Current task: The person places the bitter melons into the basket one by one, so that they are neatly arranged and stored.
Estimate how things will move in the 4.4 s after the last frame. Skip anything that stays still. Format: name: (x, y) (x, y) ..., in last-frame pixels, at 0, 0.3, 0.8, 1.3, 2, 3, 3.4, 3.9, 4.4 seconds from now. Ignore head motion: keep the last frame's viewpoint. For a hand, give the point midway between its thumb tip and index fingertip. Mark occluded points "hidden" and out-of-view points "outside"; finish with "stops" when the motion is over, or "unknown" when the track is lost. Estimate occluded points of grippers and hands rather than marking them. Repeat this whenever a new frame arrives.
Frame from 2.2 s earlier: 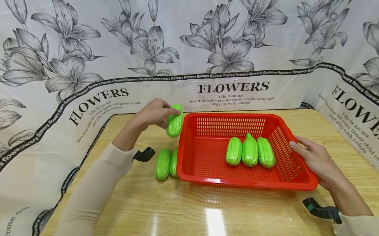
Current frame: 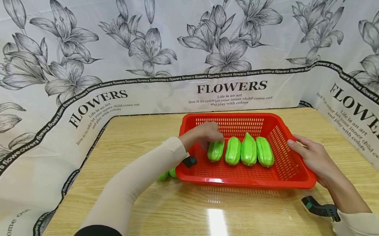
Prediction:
left hand: (225, 139) (226, 142) (227, 142) (225, 140) (216, 130) (171, 129) (158, 144) (158, 153) (160, 154)

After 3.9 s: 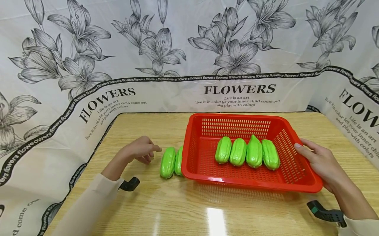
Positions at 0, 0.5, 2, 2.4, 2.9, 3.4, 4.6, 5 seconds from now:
green bitter melon: (168, 163) (168, 163) (168, 161) (165, 150) (171, 132) (185, 124) (212, 137) (213, 143)
left hand: (165, 151) (166, 153) (174, 156) (173, 145) (179, 129) (193, 120) (219, 133) (221, 138)

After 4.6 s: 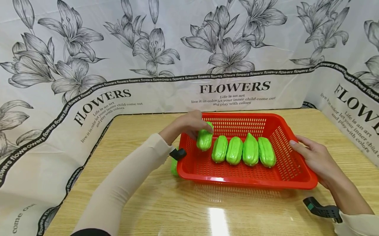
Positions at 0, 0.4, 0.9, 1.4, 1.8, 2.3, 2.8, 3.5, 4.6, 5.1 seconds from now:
green bitter melon: (205, 136) (207, 142) (207, 148) stops
green bitter melon: (174, 167) (174, 167) (174, 167) (174, 167) (174, 167) (174, 167) (174, 167) (174, 167) (173, 164) (171, 156)
left hand: (214, 132) (217, 137) (217, 141) (219, 145) (222, 143) (220, 139) (209, 125) (180, 133) (180, 162) (178, 157)

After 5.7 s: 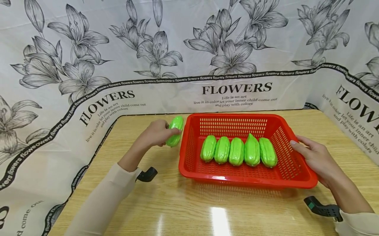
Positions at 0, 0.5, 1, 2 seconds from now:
green bitter melon: (175, 131) (195, 126) (202, 132) hidden
left hand: (183, 135) (199, 131) (207, 135) unknown

